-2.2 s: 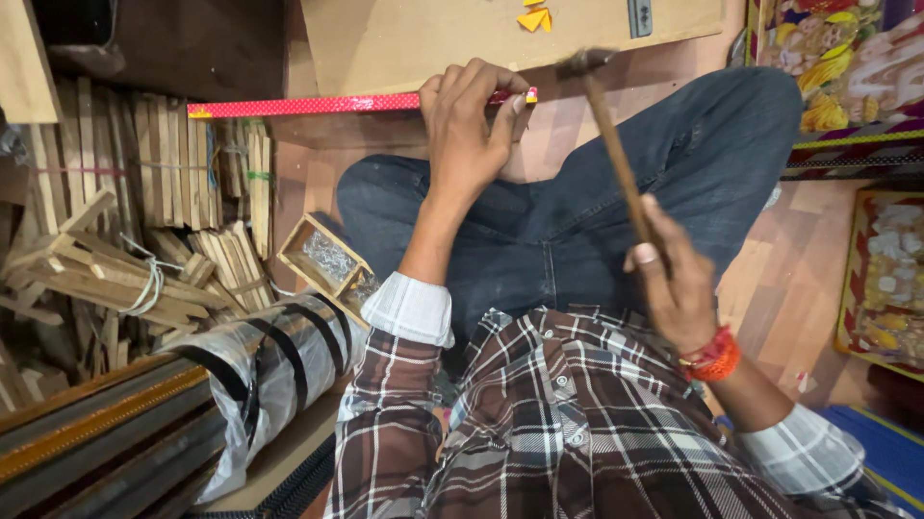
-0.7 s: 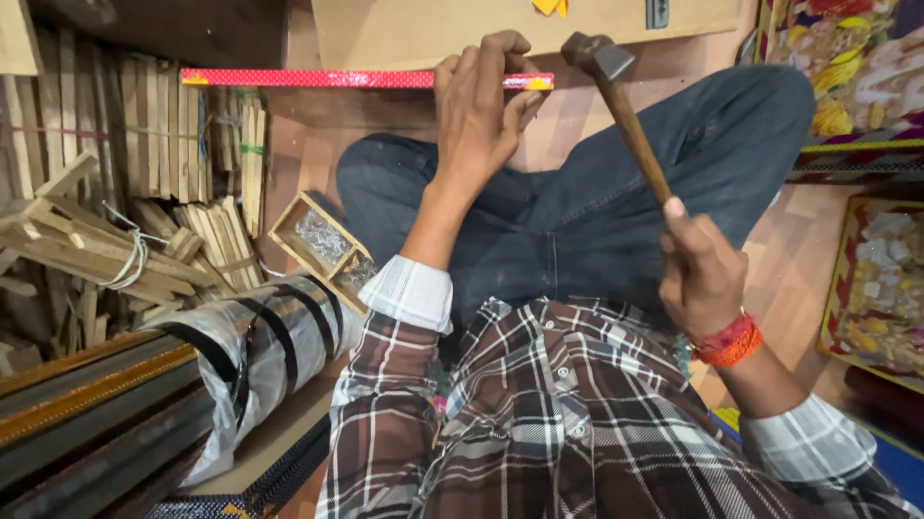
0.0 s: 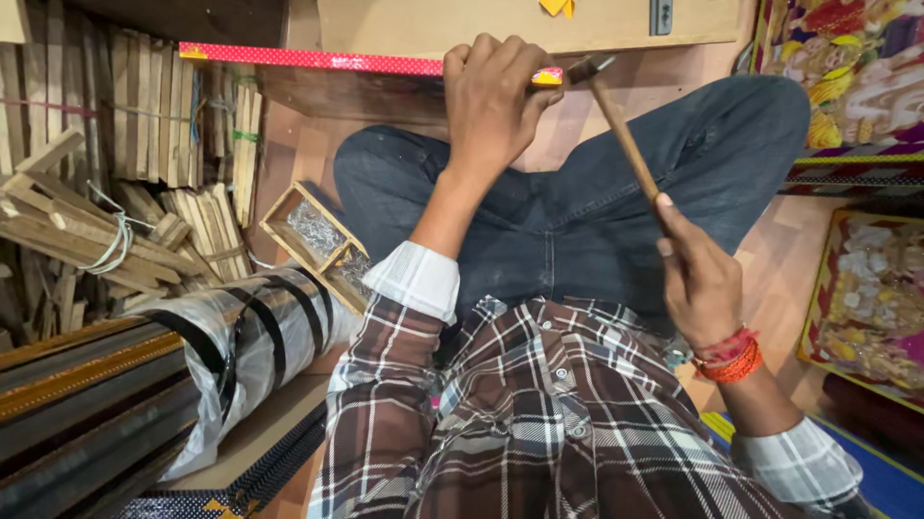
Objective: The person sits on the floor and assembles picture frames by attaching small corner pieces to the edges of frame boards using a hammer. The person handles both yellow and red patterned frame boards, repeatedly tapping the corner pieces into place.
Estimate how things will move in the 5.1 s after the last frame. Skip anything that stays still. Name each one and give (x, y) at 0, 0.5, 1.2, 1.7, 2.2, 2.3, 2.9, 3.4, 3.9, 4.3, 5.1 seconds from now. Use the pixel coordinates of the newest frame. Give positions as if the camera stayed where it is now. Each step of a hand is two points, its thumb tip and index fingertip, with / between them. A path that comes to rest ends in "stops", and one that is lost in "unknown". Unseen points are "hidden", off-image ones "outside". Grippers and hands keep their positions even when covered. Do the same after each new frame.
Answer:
wooden-handled hammer: (627, 144) (673, 91) outside outside outside outside outside outside (539, 102) (525, 123) (599, 84)
red patterned frame board: (372, 79) (386, 89) (585, 88) (570, 80) (581, 93) (575, 96) (571, 92) (576, 106) (558, 92) stops
left hand: (559, 95)/(547, 63) (518, 79)/(495, 47) (391, 97)/(395, 80) (312, 188)/(302, 186) (332, 212)/(328, 200) (331, 205)/(326, 197) (295, 179)/(288, 172) (391, 79)/(391, 72) (399, 73)/(394, 61) (398, 75)/(397, 62) (429, 83)/(406, 57)
right hand: (663, 244)/(662, 202) (680, 228)/(691, 166) (400, 99)/(427, 79) (401, 78)/(417, 58) (401, 82)/(425, 70) (399, 79)/(423, 68) (403, 74)/(421, 55) (419, 95)/(416, 69) (636, 208)/(612, 156) (641, 227)/(612, 177) (651, 215)/(617, 175)

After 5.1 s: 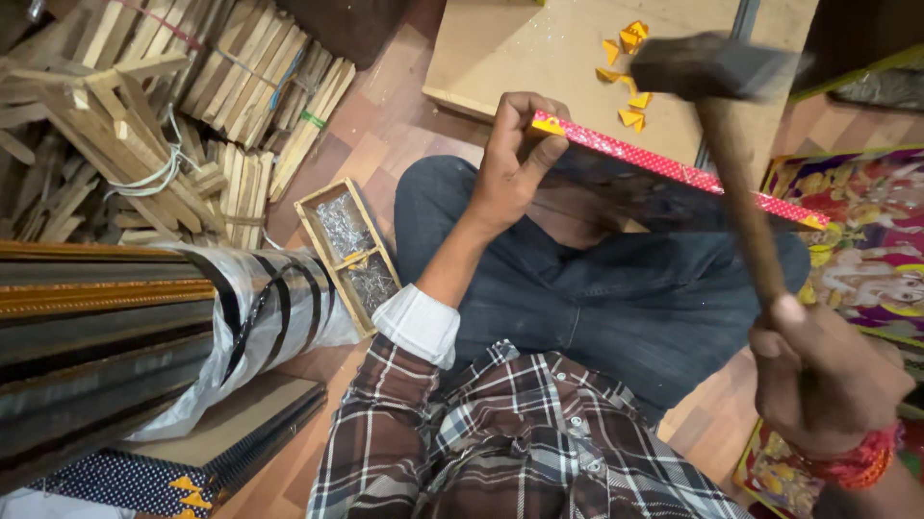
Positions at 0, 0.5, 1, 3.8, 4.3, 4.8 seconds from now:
wooden-handled hammer: (739, 195) (652, 202) (645, 208) (572, 342) stops
right hand: (737, 309)/(737, 268) (709, 314)/(707, 268) (706, 316)/(711, 279) (744, 219)/(761, 195) (640, 150)/(646, 110) (650, 134)/(655, 126)

